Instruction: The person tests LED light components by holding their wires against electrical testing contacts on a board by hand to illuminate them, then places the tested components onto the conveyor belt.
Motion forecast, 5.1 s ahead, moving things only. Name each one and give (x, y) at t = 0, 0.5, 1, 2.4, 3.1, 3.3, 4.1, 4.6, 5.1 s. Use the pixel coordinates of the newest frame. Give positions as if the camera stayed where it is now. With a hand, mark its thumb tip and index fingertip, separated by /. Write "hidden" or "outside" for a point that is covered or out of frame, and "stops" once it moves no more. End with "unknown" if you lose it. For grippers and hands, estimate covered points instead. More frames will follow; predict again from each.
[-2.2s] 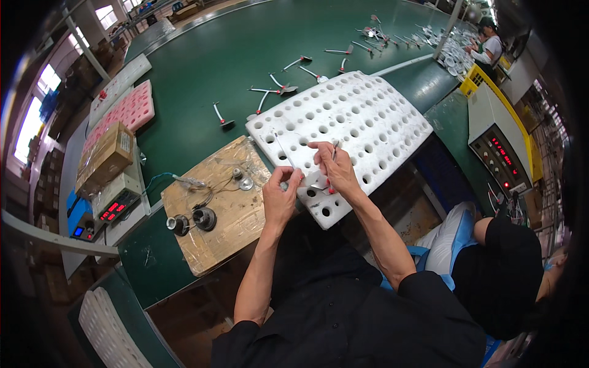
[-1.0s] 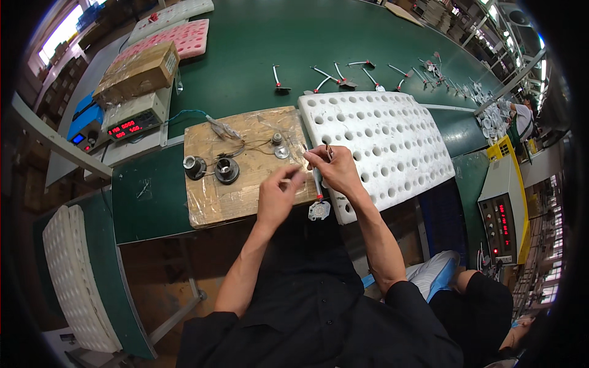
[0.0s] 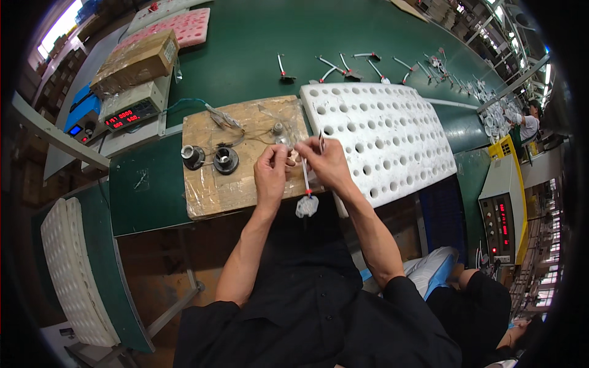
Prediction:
round LED module with white lead and red collar: (307, 204) (293, 181) (293, 179) (287, 168) (290, 168) (288, 168) (288, 170) (278, 162) (274, 67)
slim metal tweezers: (321, 144) (315, 130) (302, 135) (300, 127) (299, 127) (299, 126) (297, 127) (318, 126) (338, 131)
left hand: (282, 148)/(290, 152) (289, 188)/(276, 178) (283, 190)/(281, 183) (278, 184)/(275, 179) (278, 184)/(277, 182) (278, 182)/(277, 180) (276, 185)/(275, 183) (270, 175)/(266, 172) (307, 131)/(309, 123)
right hand: (299, 146)/(300, 153) (301, 128)/(307, 132) (295, 138)/(304, 141) (311, 135)/(306, 130) (308, 135)/(307, 134) (304, 133)/(307, 132) (302, 129)/(305, 134) (301, 131)/(305, 129) (319, 135)/(319, 131)

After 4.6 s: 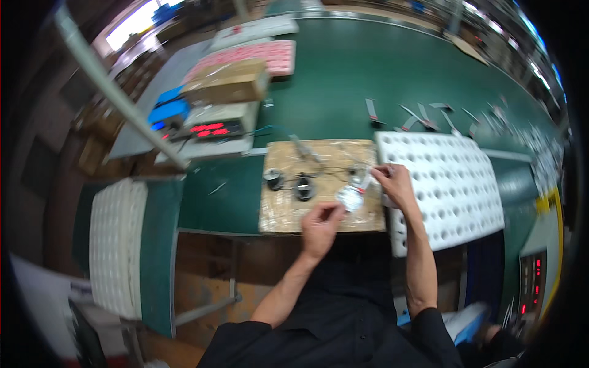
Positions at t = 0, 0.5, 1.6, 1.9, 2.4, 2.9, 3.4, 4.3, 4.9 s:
round LED module with white lead and red collar: (351, 198) (349, 111) stops
round LED module with white lead and red collar: hidden (391, 207) (383, 220) (382, 224) (380, 229) (382, 235) (380, 239) (351, 201) (348, 198)
slim metal tweezers: (387, 171) (404, 177) (407, 195) (395, 199) (392, 200) (387, 201) (394, 200) (385, 178) (369, 173)
left hand: (341, 208)/(339, 205) (379, 174)/(381, 168) (380, 179)/(382, 175) (376, 184)/(379, 182) (373, 186)/(375, 185) (372, 188)/(373, 187) (367, 195)/(368, 198) (343, 209)/(339, 201) (343, 210)/(340, 205)
right hand: (372, 173)/(376, 172) (388, 179)/(388, 176) (398, 188)/(397, 192) (380, 198)/(386, 200) (378, 201)/(384, 201) (377, 201)/(377, 203) (374, 198)/(369, 204) (380, 175)/(382, 178) (366, 179)/(370, 181)

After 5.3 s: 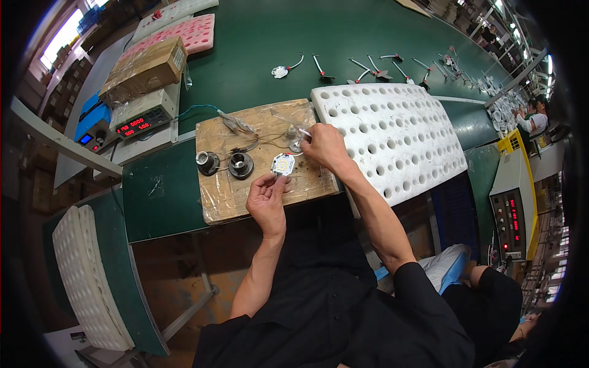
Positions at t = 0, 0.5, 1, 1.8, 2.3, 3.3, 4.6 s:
round LED module with white lead and red collar: (283, 165) (284, 161) (283, 161) (268, 163) (293, 172) (317, 201) (321, 195)
slim metal tweezers: (304, 132) (302, 132) (302, 132) (310, 127) (338, 142) (348, 159) (364, 165)
left hand: (282, 178)/(275, 174) (282, 175)/(277, 172) (280, 175)/(275, 172) (267, 177)/(262, 170) (284, 181)/(282, 177) (299, 193)/(303, 192) (296, 184)/(308, 187)
right hand: (306, 142)/(313, 142) (307, 142)/(313, 141) (306, 143)/(312, 141) (307, 134)/(311, 133) (330, 145)/(334, 143) (347, 163)/(346, 156) (360, 164)/(364, 157)

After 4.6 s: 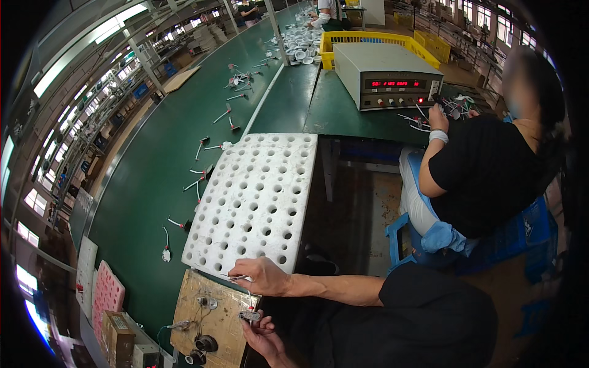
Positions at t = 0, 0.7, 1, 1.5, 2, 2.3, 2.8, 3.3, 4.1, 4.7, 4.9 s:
round LED module with white lead and red collar: (250, 315) (245, 311) (244, 307) (281, 281) (294, 296) (300, 297) (303, 294) hidden hidden hidden hidden
slim metal tweezers: (239, 278) (241, 278) (242, 278) (265, 235) (255, 270) (254, 280) (253, 282) (254, 289) (261, 290) stops
left hand: (237, 322)/(247, 312) (240, 318)/(250, 322) (240, 314)/(252, 319) (267, 304)/(269, 304) (232, 286)/(235, 275) (236, 284)/(238, 276) (239, 285)/(235, 283) (242, 290)/(240, 288) (247, 294)/(247, 292) stops
right hand: (237, 281)/(232, 275) (240, 280)/(236, 274) (240, 280)/(235, 275) (250, 247)/(253, 245) (248, 278)/(249, 272) (250, 289)/(255, 284) (255, 287)/(252, 282) (258, 291)/(261, 286) (263, 293)/(265, 289) stops

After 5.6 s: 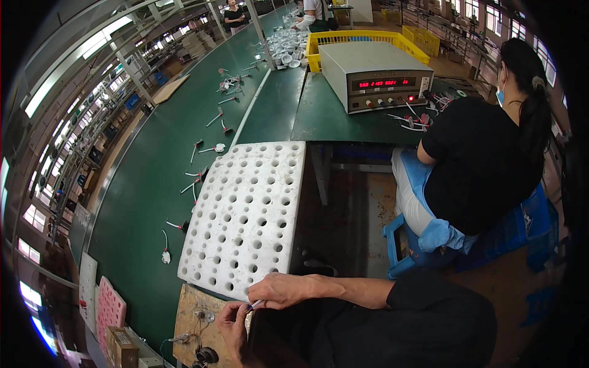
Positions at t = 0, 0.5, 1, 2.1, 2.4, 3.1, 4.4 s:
round LED module with white lead and red collar: hidden hidden hidden (267, 300) (262, 306) (262, 307) (248, 326)
slim metal tweezers: (255, 305) (254, 302) (253, 297) (253, 251) (252, 254) (245, 265) (214, 297)
left hand: (244, 306)/(245, 306) (244, 306)/(245, 304) (239, 302)/(242, 302) (269, 308)/(255, 304) (259, 315)/(256, 313) (253, 316)/(254, 312) (252, 338)/(248, 338)
right hand: (258, 310)/(262, 302) (257, 306)/(260, 300) (252, 302)/(253, 296) (246, 255)/(250, 253) (246, 256)/(249, 254) (240, 268)/(237, 261) (213, 306)/(219, 299)

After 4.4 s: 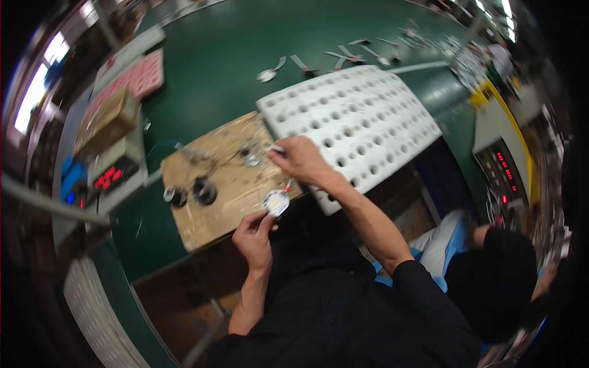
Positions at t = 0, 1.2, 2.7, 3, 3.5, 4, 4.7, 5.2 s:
round LED module with white lead and red collar: (276, 202) (247, 192) (171, 76) (109, 64) hidden hidden hidden hidden
round LED module with white lead and red collar: hidden hidden hidden hidden (339, 176) (289, 191) (293, 197) (289, 190)
slim metal tweezers: (278, 150) hidden (341, 157) (341, 162) (317, 173) (286, 187) (296, 192) (308, 192)
left hand: (266, 216)/(262, 212) (241, 204)/(239, 200) (164, 79)/(163, 78) (116, 60)/(111, 63) (135, 80)/(134, 78) (267, 193)/(269, 180) (281, 193)/(281, 190) (284, 190)/(284, 192)
right hand: (270, 155)/(278, 156) (257, 154)/(259, 151) (329, 155)/(326, 155) (330, 161)/(326, 159) (335, 152)/(326, 161) (295, 193)/(293, 190) (304, 198)/(304, 192) (301, 191)/(302, 187)

